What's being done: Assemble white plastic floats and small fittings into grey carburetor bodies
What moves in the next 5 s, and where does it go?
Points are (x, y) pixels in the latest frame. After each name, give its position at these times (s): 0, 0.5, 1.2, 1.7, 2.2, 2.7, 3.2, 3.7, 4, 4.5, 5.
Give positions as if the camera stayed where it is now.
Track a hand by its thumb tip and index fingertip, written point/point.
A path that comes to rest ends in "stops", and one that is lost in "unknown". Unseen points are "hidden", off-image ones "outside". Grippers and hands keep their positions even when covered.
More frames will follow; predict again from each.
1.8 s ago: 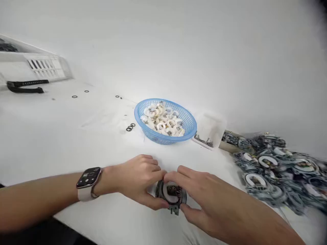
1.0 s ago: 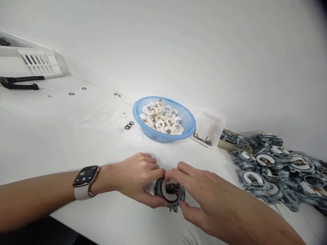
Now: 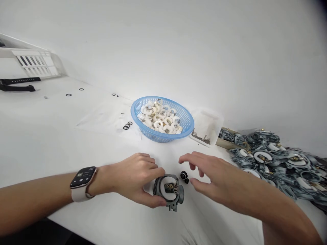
small black tool: (184, 176) (184, 171) (180, 172) (182, 171) (185, 179) (184, 185) (185, 180) (181, 179) (181, 177) (183, 175) (184, 179)
left hand: (166, 205)/(159, 182) (163, 215)/(177, 176) (169, 202)/(182, 186) (170, 205)/(179, 184) (169, 199)/(175, 184) (168, 200)/(175, 188) (168, 201)/(176, 186) (169, 201)/(176, 183) (169, 200)/(179, 184) (167, 198)/(178, 188) (169, 200)/(176, 184)
right hand: (192, 178)/(178, 164) (191, 175)/(178, 169) (191, 174)/(182, 175) (189, 174)/(184, 175) (190, 185)/(189, 188) (189, 186)/(184, 188) (188, 180)/(183, 180) (182, 178)/(178, 179) (176, 186)/(174, 179) (183, 181)/(177, 177) (187, 184)/(183, 185)

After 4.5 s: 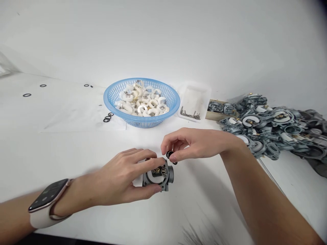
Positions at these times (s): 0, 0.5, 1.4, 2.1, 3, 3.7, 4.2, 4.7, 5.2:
small black tool: (171, 156) (171, 159) (175, 161) (175, 175) (178, 161) (175, 161) (175, 162) (177, 174) (176, 173)
left hand: (156, 181)/(166, 169) (158, 183)/(163, 166) (160, 182)/(164, 164) (159, 184)/(159, 171) (158, 185)/(164, 163) (159, 184)/(166, 160) (159, 184)/(165, 161) (158, 183)/(160, 170) (159, 182)/(159, 171)
right hand: (170, 162)/(165, 159) (174, 163)/(171, 165) (176, 165)/(177, 171) (187, 176)/(176, 188) (182, 163)/(179, 172) (178, 162)/(175, 170) (179, 163)/(174, 172) (187, 173)/(175, 183) (184, 173)/(170, 181)

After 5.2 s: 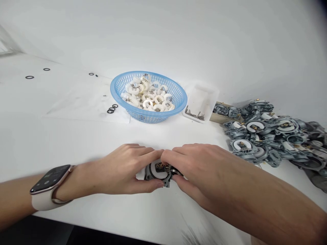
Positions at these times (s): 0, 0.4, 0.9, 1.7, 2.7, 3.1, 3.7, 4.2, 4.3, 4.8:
small black tool: (176, 171) (176, 175) (176, 172) (176, 160) (178, 179) (200, 230) (200, 230) (200, 230) (200, 230) hidden
left hand: (162, 179)/(162, 168) (161, 181)/(161, 168) (161, 181)/(165, 164) (160, 182)/(167, 159) (160, 181)/(166, 164) (161, 181)/(167, 160) (161, 181)/(164, 167) (160, 186)/(162, 167) (160, 185)/(161, 167) (155, 177)/(162, 169)
right hand: (188, 173)/(173, 179) (191, 175)/(176, 183) (193, 174)/(178, 181) (185, 163)/(184, 169) (188, 169)/(187, 180) (186, 163)/(184, 169) (184, 178)/(181, 185) (178, 176)/(173, 180) (179, 175)/(172, 179) (174, 175)/(173, 178)

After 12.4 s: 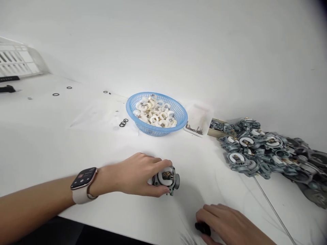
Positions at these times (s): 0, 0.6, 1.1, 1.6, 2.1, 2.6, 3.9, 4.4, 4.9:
left hand: (166, 190)/(169, 169) (165, 190)/(171, 169) (164, 190)/(171, 169) (166, 192)/(173, 170) (169, 194)/(176, 170) (170, 195)/(175, 172) (172, 200)/(174, 171) (177, 190)/(173, 171) (171, 198)/(173, 167)

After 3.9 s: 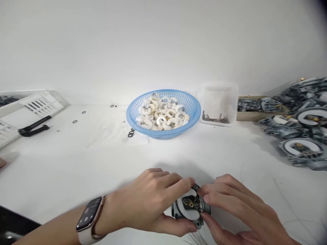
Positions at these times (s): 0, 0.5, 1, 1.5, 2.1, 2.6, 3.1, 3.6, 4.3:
grey carburetor body with white float: (190, 207) (191, 205) (187, 199) (188, 198) (191, 198) (194, 200) (193, 200) (192, 199) (190, 199)
left hand: (199, 234)/(195, 187) (202, 221)/(193, 185) (197, 229)/(193, 180) (191, 212)/(192, 180) (193, 212)/(190, 183) (198, 217)/(197, 185) (198, 219)/(195, 185) (196, 215)/(194, 185) (194, 212)/(190, 183)

